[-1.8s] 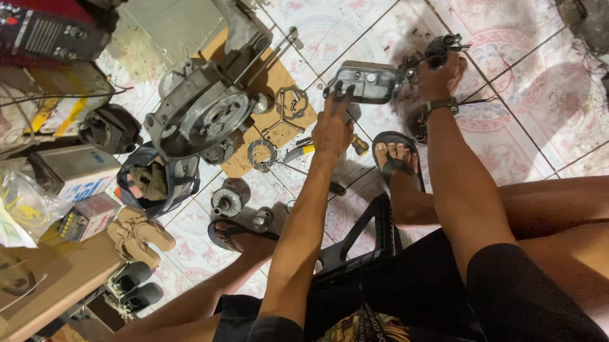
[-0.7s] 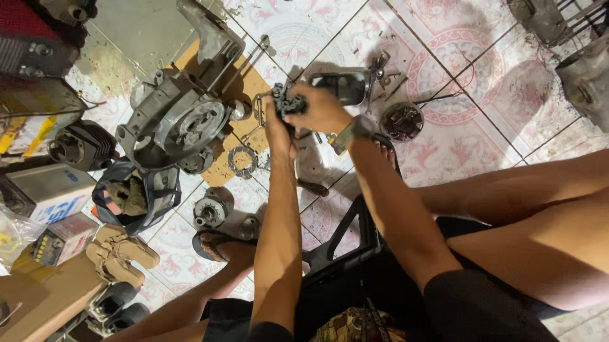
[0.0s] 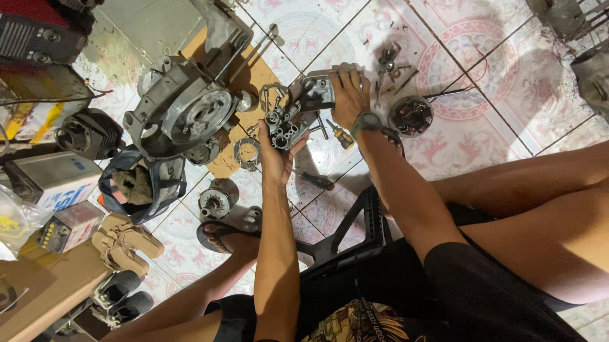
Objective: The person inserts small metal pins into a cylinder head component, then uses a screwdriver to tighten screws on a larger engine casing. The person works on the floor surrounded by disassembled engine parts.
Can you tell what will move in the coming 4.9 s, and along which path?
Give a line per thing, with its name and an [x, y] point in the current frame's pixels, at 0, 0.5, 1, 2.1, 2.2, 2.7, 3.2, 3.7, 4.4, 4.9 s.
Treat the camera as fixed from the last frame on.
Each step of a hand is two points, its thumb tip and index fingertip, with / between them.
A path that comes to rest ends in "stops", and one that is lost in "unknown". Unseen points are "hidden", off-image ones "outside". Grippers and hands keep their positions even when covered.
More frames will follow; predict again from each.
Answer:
cylinder head component (small gray casting with round bores): [284, 128] [286, 137] [279, 141] [285, 147] [288, 145] [303, 136] [308, 135] [293, 149] [296, 146] [278, 158]
left hand: [256, 119]/[287, 116] [265, 132]/[280, 121] [251, 138]/[264, 124] [259, 139]/[282, 130] [261, 137]/[278, 126] [319, 146]/[292, 120] [329, 143]/[295, 109] [314, 161]/[276, 122] [316, 158]/[280, 120] [299, 172]/[259, 128]
right hand: [335, 111]/[331, 75] [331, 101]/[328, 71] [373, 66]/[370, 68] [391, 67]/[388, 60] [409, 67]/[406, 58] [409, 52]/[406, 46] [393, 50]/[393, 49] [397, 50]/[394, 46] [392, 49]/[394, 46] outside

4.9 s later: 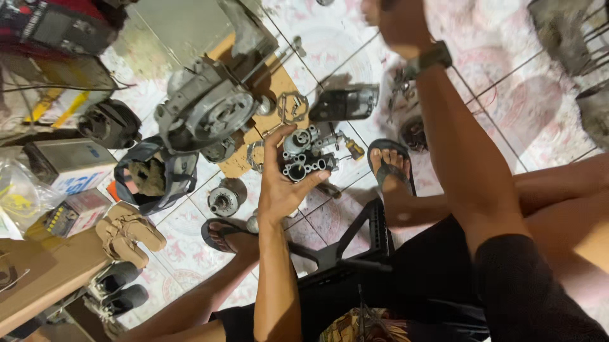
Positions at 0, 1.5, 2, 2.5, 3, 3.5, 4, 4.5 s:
cylinder head component (small gray casting with round bores): [306, 155] [284, 186] [318, 169] [322, 164] [312, 175] [306, 182] [270, 214] [264, 231]
small metal wrench: [394, 102] [394, 102] [394, 102] [394, 102] [394, 102] [405, 66] [294, 95] [190, 277]
left hand: [325, 170]/[291, 126] [309, 205]/[266, 156] [341, 183]/[304, 143] [344, 178]/[309, 139] [334, 189]/[297, 151] [329, 198]/[291, 160] [294, 232]/[256, 186] [288, 253]/[256, 199]
right hand: outside [299, 105]/[297, 120] [421, 66]/[419, 67] [413, 72]/[422, 81] [406, 75]/[418, 80] [409, 64]/[406, 63] [319, 53]/[319, 54] [261, 194]/[257, 185]

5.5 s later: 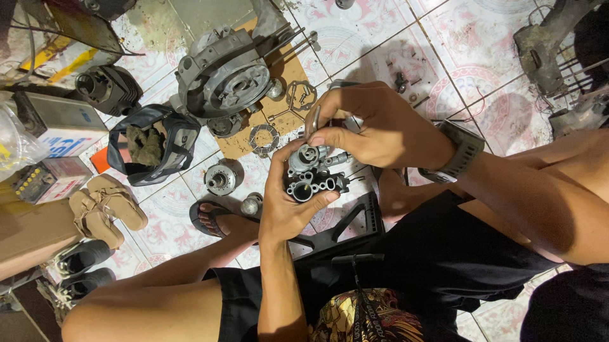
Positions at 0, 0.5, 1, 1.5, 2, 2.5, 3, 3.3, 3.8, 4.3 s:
cylinder head component (small gray casting with round bores): [311, 174] [313, 173] [315, 173] [316, 176] [312, 180] [315, 177] [323, 181] [334, 177] [332, 186] [330, 166]
small metal wrench: [314, 123] [323, 120] [335, 133] [323, 117] [331, 148] [336, 138] [343, 149] [341, 127] [358, 143] [334, 118]
left hand: [334, 192]/[303, 143] [336, 193]/[306, 143] [338, 190]/[306, 141] [339, 193]/[305, 144] [334, 201]/[302, 147] [339, 200]/[310, 146] [344, 204]/[322, 151] [355, 199]/[329, 147] [350, 218]/[336, 158] [351, 185]/[319, 140]
right hand: [312, 137]/[318, 128] [314, 135]/[312, 123] [337, 129]/[337, 135] [316, 129]/[319, 121] [330, 170]/[331, 143] [326, 155]/[332, 141] [343, 169]/[340, 164] [329, 138]/[354, 134] [350, 173]/[360, 155] [326, 125]/[356, 136]

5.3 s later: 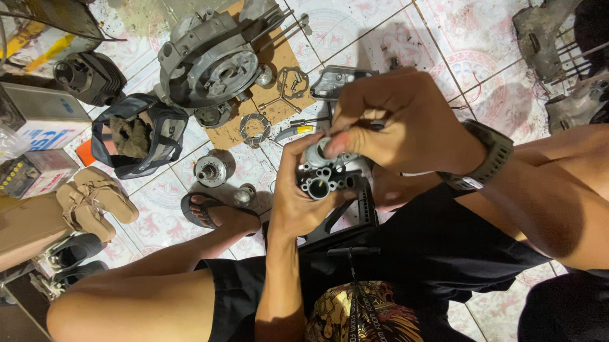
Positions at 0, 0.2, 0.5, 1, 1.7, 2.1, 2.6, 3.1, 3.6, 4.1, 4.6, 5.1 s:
cylinder head component (small gray casting with round bores): [325, 169] [334, 159] [352, 135] [336, 119] [330, 124] [326, 124] [303, 137] [280, 173] [277, 185] [283, 192] [286, 194] [282, 186]
small metal wrench: [366, 124] [346, 119] [369, 101] hidden hidden hidden hidden hidden hidden [258, 153] [264, 155] [222, 165]
left hand: [351, 191]/[319, 136] [341, 172]/[320, 128] [385, 151]/[334, 106] [361, 134]/[320, 96] [353, 136]/[317, 103] [349, 136]/[313, 105] [327, 150]/[289, 111] [306, 182]/[274, 143] [303, 196]/[265, 143] [312, 201]/[283, 160] [313, 207]/[282, 157] [309, 208]/[273, 156]
right hand: [323, 149]/[336, 145] [325, 123]/[341, 119] [352, 77]/[378, 84] [412, 9]/[400, 15] [398, 65]/[397, 60] [392, 65]/[398, 66] [349, 10]/[354, 15] [256, 170]/[263, 163] [247, 193]/[261, 182] [261, 192]/[260, 173] [267, 190]/[270, 178] [234, 160]/[206, 152]

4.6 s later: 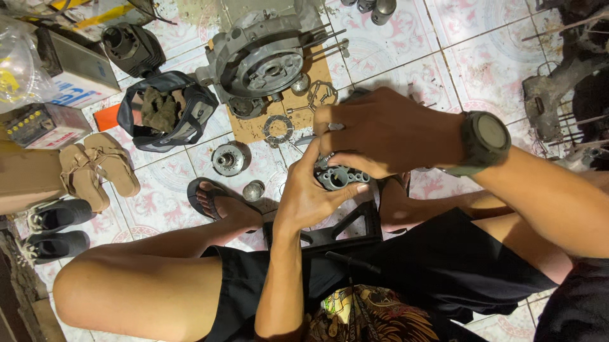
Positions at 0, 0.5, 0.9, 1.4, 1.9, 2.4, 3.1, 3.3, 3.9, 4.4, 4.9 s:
cylinder head component (small gray casting with round bores): [340, 170] [337, 162] [337, 167] [332, 168] [328, 165] [331, 165] [332, 171] [336, 170] [330, 175] [339, 178] [341, 177]
small metal wrench: [335, 126] [326, 110] [307, 128] [307, 136] [328, 130] [334, 118] [331, 126] [317, 108] [331, 141] [327, 140] [333, 133]
left hand: [366, 185]/[342, 135] [360, 186]/[333, 135] [362, 184]/[339, 138] [356, 182]/[331, 136] [356, 173]/[325, 127] [357, 178]/[329, 132] [358, 182]/[331, 142] [364, 181]/[341, 144] [353, 190]/[334, 156] [363, 193]/[345, 160] [352, 197]/[333, 144]
right hand: [329, 159]/[333, 149] [340, 107]/[314, 97] [315, 124]/[304, 122] [318, 132]/[310, 129] [309, 131]/[323, 134] [318, 136]/[325, 125] [307, 149]/[305, 124] [313, 116]/[302, 105] [306, 147]/[350, 151] [310, 150]/[346, 145] [322, 148]/[323, 133]

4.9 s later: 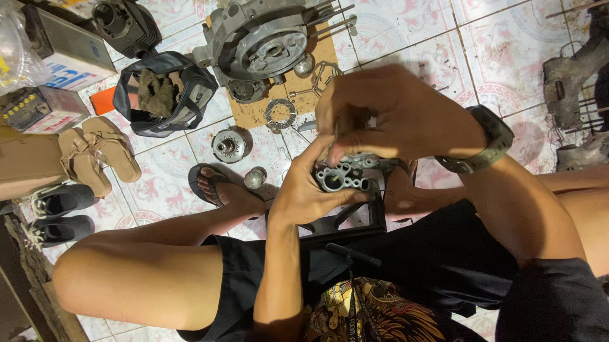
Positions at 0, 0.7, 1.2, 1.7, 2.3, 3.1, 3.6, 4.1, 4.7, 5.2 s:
cylinder head component (small gray casting with round bores): [344, 172] [337, 179] [334, 168] [331, 171] [336, 162] [324, 174] [323, 171] [316, 178] [293, 170] [314, 173]
small metal wrench: [336, 130] [333, 163] [329, 128] [327, 141] [324, 114] [330, 141] [319, 132] [305, 166] [301, 148] [318, 153]
left hand: [356, 193]/[337, 136] [357, 198]/[346, 144] [354, 192]/[336, 145] [354, 192]/[338, 134] [361, 184]/[342, 132] [346, 192]/[329, 130] [342, 193]/[327, 137] [332, 199]/[322, 153] [320, 187]/[300, 131] [330, 193]/[317, 148]
right hand: [324, 147]/[326, 131] [327, 183]/[328, 157] [327, 147]/[314, 131] [314, 162]/[333, 145] [316, 127]/[301, 98] [298, 160]/[316, 143] [302, 147]/[312, 134] [304, 182]/[288, 158] [280, 158]/[310, 153] [295, 176]/[310, 163]

